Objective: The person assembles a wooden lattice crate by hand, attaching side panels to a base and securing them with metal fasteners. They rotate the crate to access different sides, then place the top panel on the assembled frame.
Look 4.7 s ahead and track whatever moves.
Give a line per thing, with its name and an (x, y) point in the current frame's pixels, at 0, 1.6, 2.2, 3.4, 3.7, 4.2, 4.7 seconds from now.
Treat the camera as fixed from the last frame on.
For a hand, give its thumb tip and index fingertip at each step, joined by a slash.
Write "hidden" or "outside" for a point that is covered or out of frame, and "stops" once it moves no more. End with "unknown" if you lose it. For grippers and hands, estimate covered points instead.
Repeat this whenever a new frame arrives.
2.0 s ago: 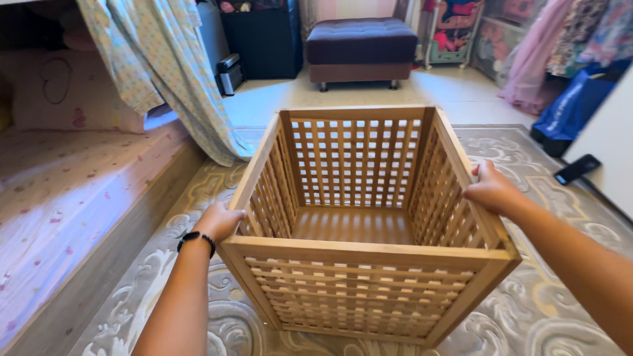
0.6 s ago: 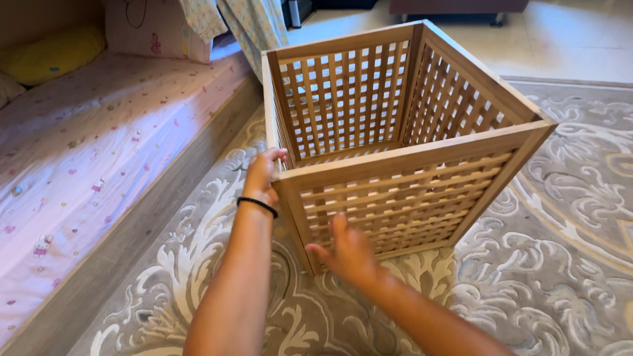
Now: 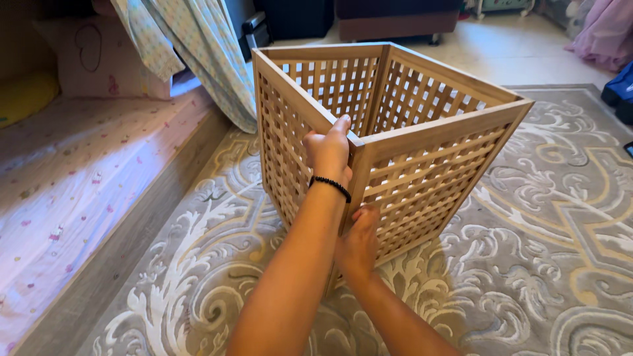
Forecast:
wooden lattice crate: (376, 163) (393, 113) (392, 131) (382, 134) (386, 145) (384, 169) (374, 174)
metal screw: hidden hidden hidden (527, 214) (546, 230) (562, 237) (543, 195)
metal screw: hidden hidden hidden (275, 206) (263, 220) (240, 234) (249, 201)
left hand: (345, 117)/(324, 128) (283, 85)/(286, 103) (282, 118)/(282, 140) (282, 150)/(277, 164) (277, 156)/(271, 172) (271, 158)/(260, 177) (272, 146)/(261, 166)
right hand: (324, 223)/(357, 215) (473, 130)/(491, 139) (530, 80)/(547, 88) (499, 159)/(527, 168) (510, 164)/(540, 175) (506, 160)/(536, 173) (486, 147)/(511, 162)

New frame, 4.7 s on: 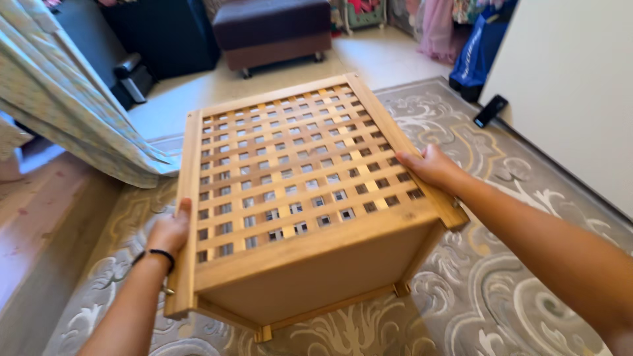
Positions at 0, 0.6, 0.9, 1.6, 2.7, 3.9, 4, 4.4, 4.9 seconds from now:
metal hex key: hidden (410, 146) (441, 149) (436, 174) (443, 162) (434, 164) (444, 165) (446, 167) (448, 169)
metal screw: (456, 201) (446, 178) (446, 178) (454, 187) (450, 181) stops
metal screw: (169, 292) (169, 264) stops
left hand: (187, 200)/(180, 223) (193, 187)/(173, 177) (345, 183)/(334, 168) (430, 195)/(417, 171) (430, 198)/(402, 162) stops
right hand: (398, 157)/(420, 164) (429, 140)/(438, 132) (454, 149)/(458, 143) (441, 172)/(441, 170) (447, 149)/(450, 152) (437, 153)/(442, 151) (461, 160)/(470, 158) (424, 195)/(418, 185) (490, 174)/(469, 173)

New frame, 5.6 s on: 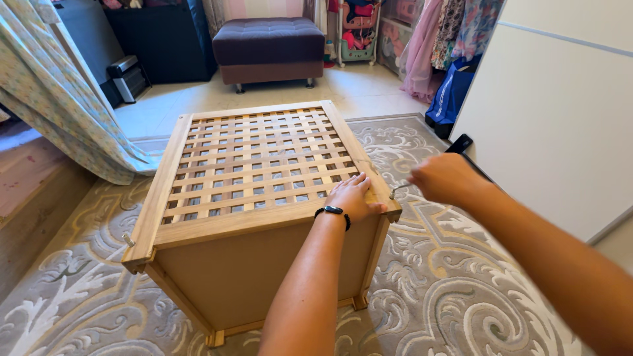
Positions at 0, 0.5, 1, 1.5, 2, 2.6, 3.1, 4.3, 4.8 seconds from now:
right hand: (411, 181)/(425, 183) (377, 172)/(376, 168) (424, 208)/(420, 207) (404, 176)/(405, 173) (404, 207)/(402, 205) (409, 181)/(408, 179) (412, 208)/(410, 208) (405, 176)/(396, 170) (396, 193)/(417, 186)

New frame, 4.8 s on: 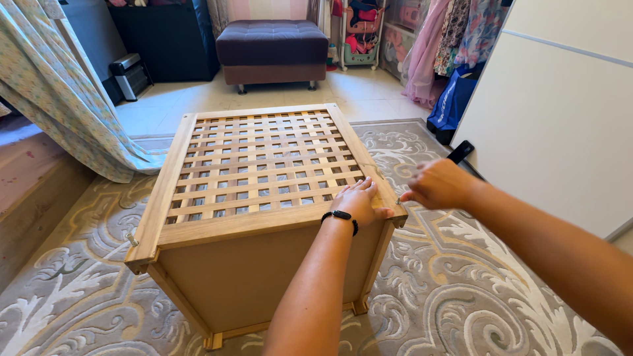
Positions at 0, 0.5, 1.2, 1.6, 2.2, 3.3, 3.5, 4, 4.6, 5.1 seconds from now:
metal hex key: (403, 198) hidden hidden (154, 217) (150, 222) (158, 205) (161, 215) (154, 207) (155, 217) (162, 216)
metal screw: (132, 239) (132, 239) (139, 238) (143, 237) (136, 243) (146, 234) (133, 236) (143, 234) stops
left hand: (393, 213)/(375, 182) (390, 214)/(374, 181) (166, 245)/(156, 221) (171, 242)/(162, 216) (171, 242)/(162, 214) (166, 245)/(161, 216) (167, 246)/(164, 217) (168, 244)/(163, 217) (169, 244)/(162, 217) (170, 246)/(172, 229)
right hand: (400, 200)/(422, 193) (402, 201)/(408, 199) (183, 225)/(187, 220) (158, 215)/(160, 211) (161, 212)/(159, 217) (157, 192)/(160, 193) (186, 210)/(179, 213) (148, 198)/(159, 194) (144, 207)/(143, 202) (154, 236)/(165, 227)

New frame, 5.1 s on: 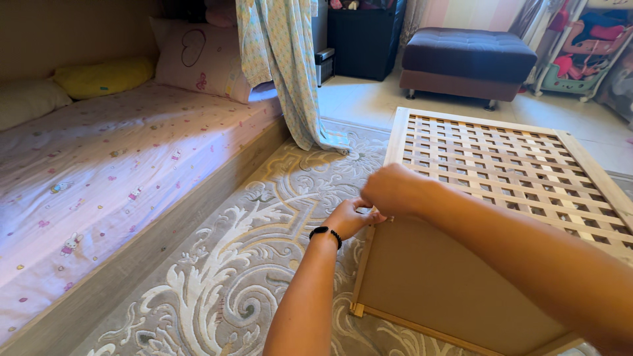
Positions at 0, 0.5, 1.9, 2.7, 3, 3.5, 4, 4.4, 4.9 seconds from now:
metal hex key: (385, 193) (391, 194) (393, 199) (394, 199) (394, 201) (393, 205) (380, 199) (388, 208) (380, 201)
left hand: (384, 220)/(377, 206) (385, 218)/(376, 192) (386, 221)/(377, 194) (388, 220)/(381, 196) (388, 224)/(380, 209) (388, 223)/(380, 197) (388, 221)/(375, 197) (387, 223)/(381, 198) (388, 220)/(375, 202)
right hand: (375, 207)/(384, 203) (410, 201)/(411, 197) (415, 216)/(417, 202) (421, 212)/(413, 204) (381, 206)/(372, 195) (416, 216)/(412, 209) (378, 182)/(381, 180) (407, 223)/(405, 213) (366, 182)/(370, 181)

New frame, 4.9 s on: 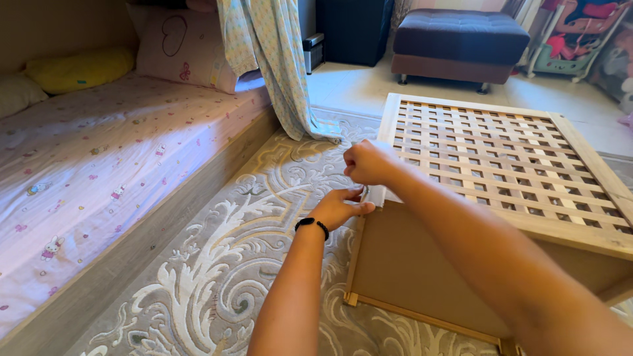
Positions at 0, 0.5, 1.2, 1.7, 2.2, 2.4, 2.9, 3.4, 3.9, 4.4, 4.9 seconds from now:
wooden lattice crate: (480, 218) (480, 218) (480, 218) (480, 218) (473, 223) (473, 221) (507, 231) (526, 242) (535, 239) (498, 229) (476, 233)
left hand: (373, 208)/(361, 190) (374, 209)/(369, 194) (374, 212)/(363, 200) (373, 215)/(376, 192) (386, 165)/(368, 167) (387, 163)/(365, 166) (390, 205)/(366, 187) (418, 149)/(390, 148) (426, 127)/(390, 140) (359, 156)/(368, 173) (349, 219)/(347, 215)
right hand: (350, 171)/(354, 170) (351, 176)/(362, 178) (355, 170)/(357, 167) (545, 139)/(545, 141) (586, 187)/(578, 205) (582, 192)/(597, 207) outside outside outside outside outside

